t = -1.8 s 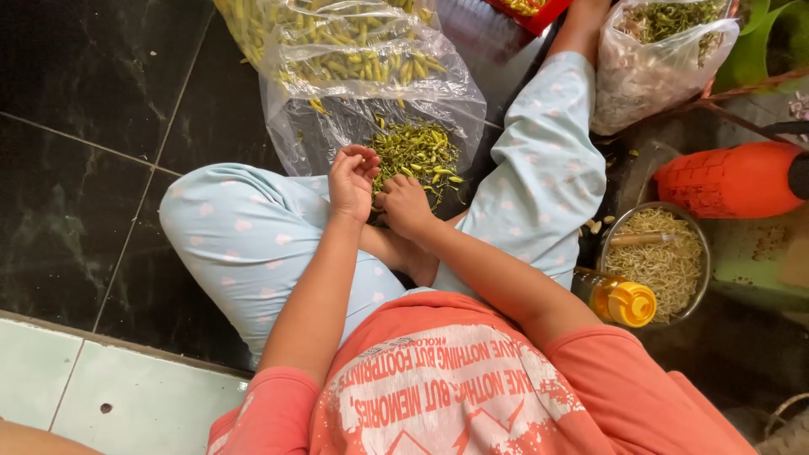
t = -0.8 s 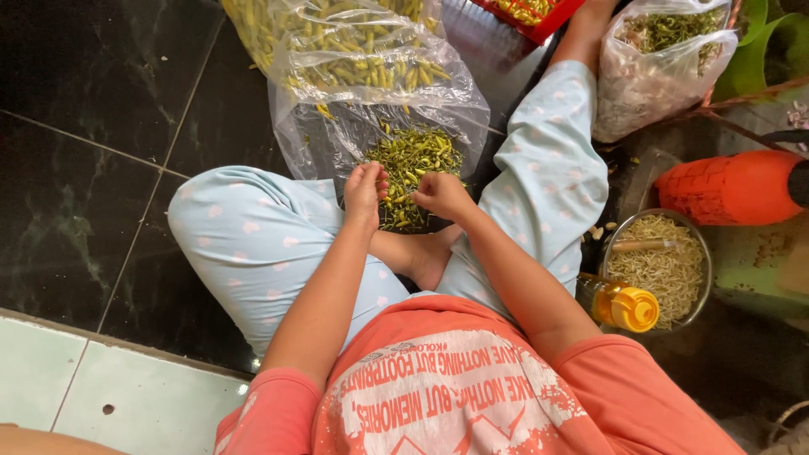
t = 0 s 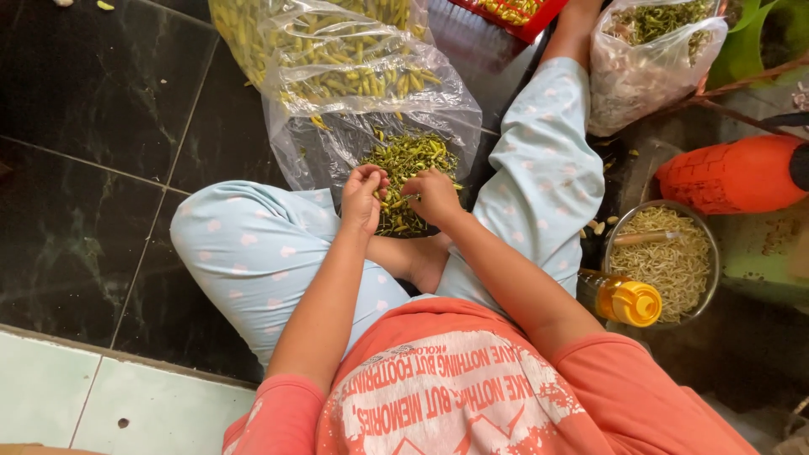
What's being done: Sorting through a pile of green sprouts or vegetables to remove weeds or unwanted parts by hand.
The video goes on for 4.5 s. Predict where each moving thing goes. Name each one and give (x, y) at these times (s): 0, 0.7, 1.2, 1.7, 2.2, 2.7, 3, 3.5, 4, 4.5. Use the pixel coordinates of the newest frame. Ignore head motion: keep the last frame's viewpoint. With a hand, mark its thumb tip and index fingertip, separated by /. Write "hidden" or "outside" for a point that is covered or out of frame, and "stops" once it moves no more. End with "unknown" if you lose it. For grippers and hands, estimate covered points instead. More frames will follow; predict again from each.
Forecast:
handful of green chilies: (380, 193) (374, 182) (386, 189) (383, 181) (381, 173) (370, 179) (378, 180) (383, 178) (374, 180) (376, 185)
left hand: (379, 171)/(376, 169) (391, 172)/(388, 174) (398, 174)/(398, 176) (381, 173)/(375, 173) (377, 166)/(379, 161) (360, 157)/(371, 164) (392, 167)/(392, 175) (401, 177)/(397, 178) (396, 180)/(388, 170) (377, 169)/(379, 165)
right hand: (409, 200)/(404, 192) (390, 177)/(394, 172) (398, 172)/(399, 173) (403, 174)/(405, 167) (416, 166)/(407, 152) (399, 177)/(401, 177) (399, 171)/(401, 168) (424, 154)/(424, 149) (431, 156)/(427, 140) (420, 161)/(412, 143)

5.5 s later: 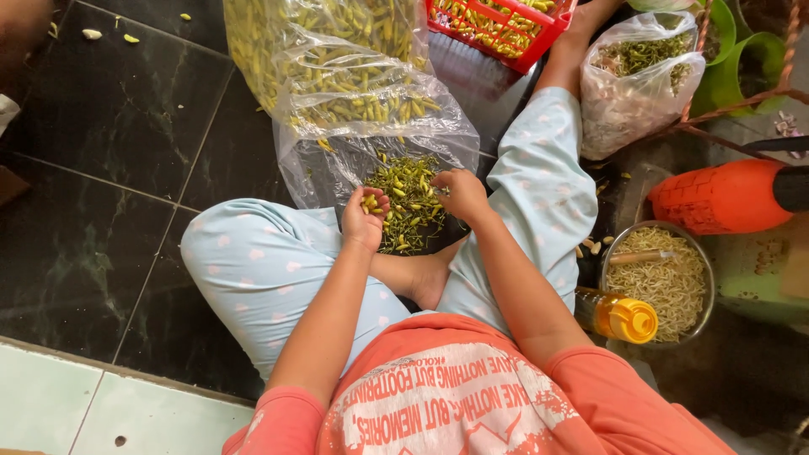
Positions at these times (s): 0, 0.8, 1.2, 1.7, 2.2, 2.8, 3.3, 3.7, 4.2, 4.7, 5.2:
handful of green chilies: (372, 203) (370, 196) (352, 193) (350, 198) (355, 198) (348, 200) (353, 203) (354, 205) (356, 201) stops
left hand: (360, 187)/(371, 190) (384, 183)/(382, 187) (344, 175)/(348, 176) (371, 185)/(365, 183) (357, 181)/(363, 173) (343, 174)/(347, 176) (356, 180)/(351, 181) (356, 181)/(351, 182) (368, 180)/(366, 182) (365, 182)/(362, 180) (378, 186)/(375, 189)
right hand: (439, 195)/(434, 183) (388, 190)/(392, 185) (383, 193)/(376, 185) (380, 183)/(377, 181) (385, 194)/(373, 192) (386, 216)/(388, 210) (396, 188)/(389, 185) (374, 192)/(375, 188) (384, 180)/(381, 177) (390, 185)/(389, 178) (382, 187)/(380, 188)

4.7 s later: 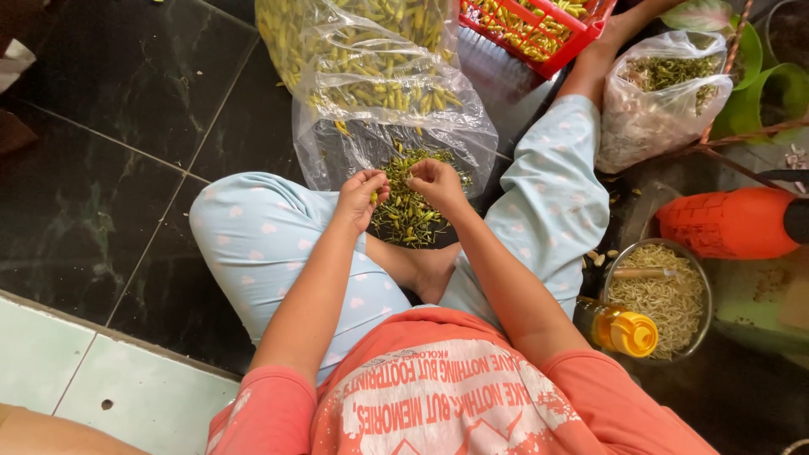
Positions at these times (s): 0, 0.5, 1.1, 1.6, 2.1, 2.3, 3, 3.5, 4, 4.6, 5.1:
left hand: (384, 175)/(381, 173) (397, 180)/(393, 183) (382, 168)/(385, 170) (405, 182)/(403, 173) (392, 174)/(394, 182) (377, 166)/(382, 177) (400, 180)/(399, 180) (378, 162)/(391, 172) (405, 180)/(401, 180) (388, 177)/(381, 175) (405, 186)/(397, 182)
right hand: (410, 180)/(409, 173) (403, 181)/(400, 182) (451, 197)/(454, 193) (411, 186)/(410, 181) (403, 190)/(400, 189) (413, 197)/(409, 190) (405, 178)/(407, 180) (418, 227)/(412, 230) (410, 176)/(409, 175) (388, 222)/(394, 210) (406, 171)/(405, 174)

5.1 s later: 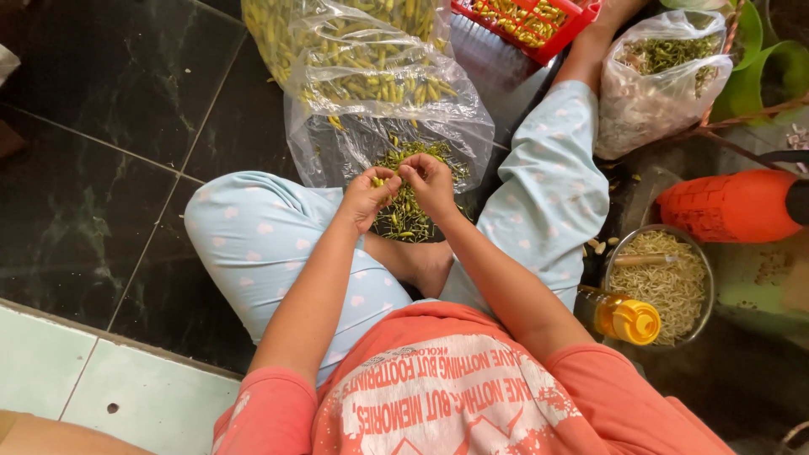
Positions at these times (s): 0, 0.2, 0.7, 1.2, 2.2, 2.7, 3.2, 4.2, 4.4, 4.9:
handful of green chilies: (378, 183) (374, 184) (376, 189) (374, 178) (375, 187) (378, 181) (372, 186) (399, 190) (417, 199) hidden
left hand: (400, 179)/(392, 175) (398, 178)/(393, 173) (384, 173)/(387, 168) (393, 171)/(388, 168) (377, 163)/(376, 167) (398, 173)/(392, 173) (377, 163)/(377, 165) (408, 174)/(408, 172) (442, 204)/(442, 179) (366, 145)/(369, 135)
right hand: (400, 163)/(400, 166) (398, 168)/(402, 168) (425, 175)/(419, 169) (402, 171)/(395, 166) (402, 216)/(406, 214) (400, 182)/(401, 178) (396, 208)/(399, 202) (406, 159)/(385, 158) (422, 174)/(412, 166) outside

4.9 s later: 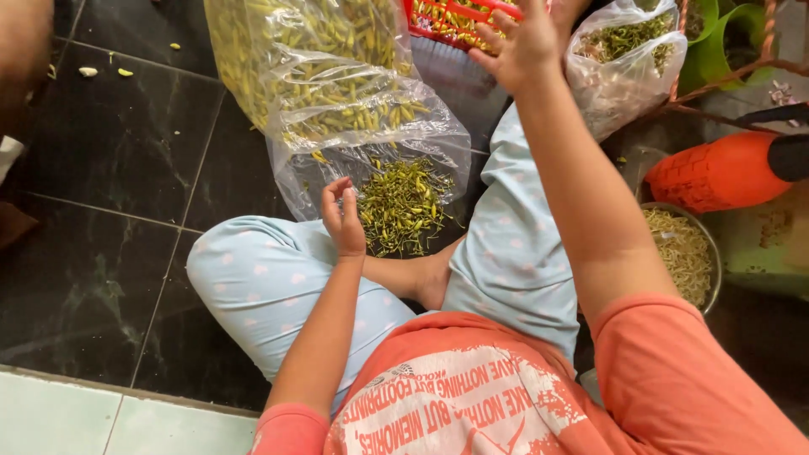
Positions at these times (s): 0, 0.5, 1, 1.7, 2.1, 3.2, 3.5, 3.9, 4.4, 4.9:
handful of green chilies: hidden hidden hidden hidden hidden hidden (377, 221) (374, 214) (362, 210) (367, 215)
left hand: (345, 190)/(346, 180) (340, 191)/(341, 187) (346, 189)/(350, 187) (396, 228)/(391, 225) (384, 206)/(380, 201) (383, 208)/(381, 214) (385, 206)/(381, 206) (392, 209)/(385, 203) (358, 201)/(358, 201) (373, 200)/(368, 200)
right hand: outside (398, 210)/(395, 182) (438, 181)/(427, 170) (423, 195)/(424, 189) (416, 194)/(420, 185) (393, 211)/(399, 209) (391, 212)/(396, 212) (393, 203)/(395, 205) (382, 165)/(372, 166) (396, 192)/(396, 189)

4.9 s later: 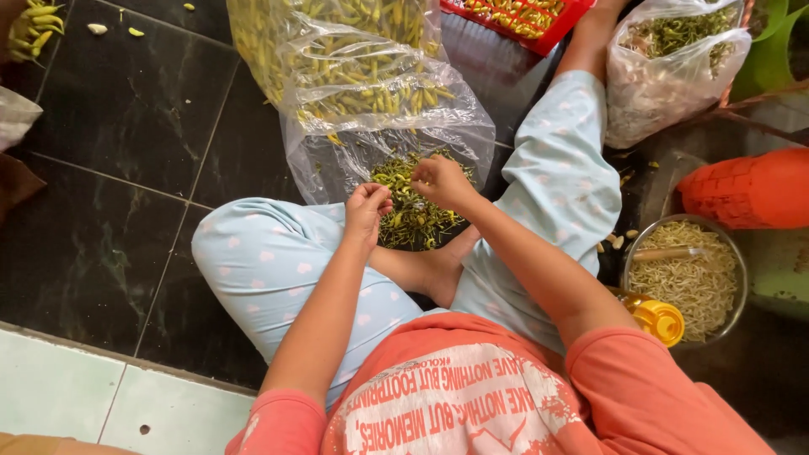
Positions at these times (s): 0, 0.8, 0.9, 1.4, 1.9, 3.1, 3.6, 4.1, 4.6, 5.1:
handful of green chilies: (379, 202) (386, 202) (379, 203) (380, 196) (365, 198) (356, 197) (370, 185) (368, 191) (387, 201) (377, 192)
left hand: (387, 187)/(381, 187) (388, 187)/(386, 186) (378, 190)/(376, 187) (399, 187)/(395, 187) (361, 184)/(361, 183) (338, 178)/(349, 176) (382, 171)/(381, 170) (361, 172)/(362, 172) (391, 178)/(394, 176) (376, 171)/(384, 174)
right hand: (412, 182)/(413, 178) (412, 174)/(408, 176) (409, 181)/(411, 177) (401, 205)/(410, 200) (385, 179)/(383, 179) (372, 174)/(371, 171) (381, 168)/(381, 169) (411, 178)/(406, 171) (393, 173)/(394, 171) (402, 218)/(406, 209)

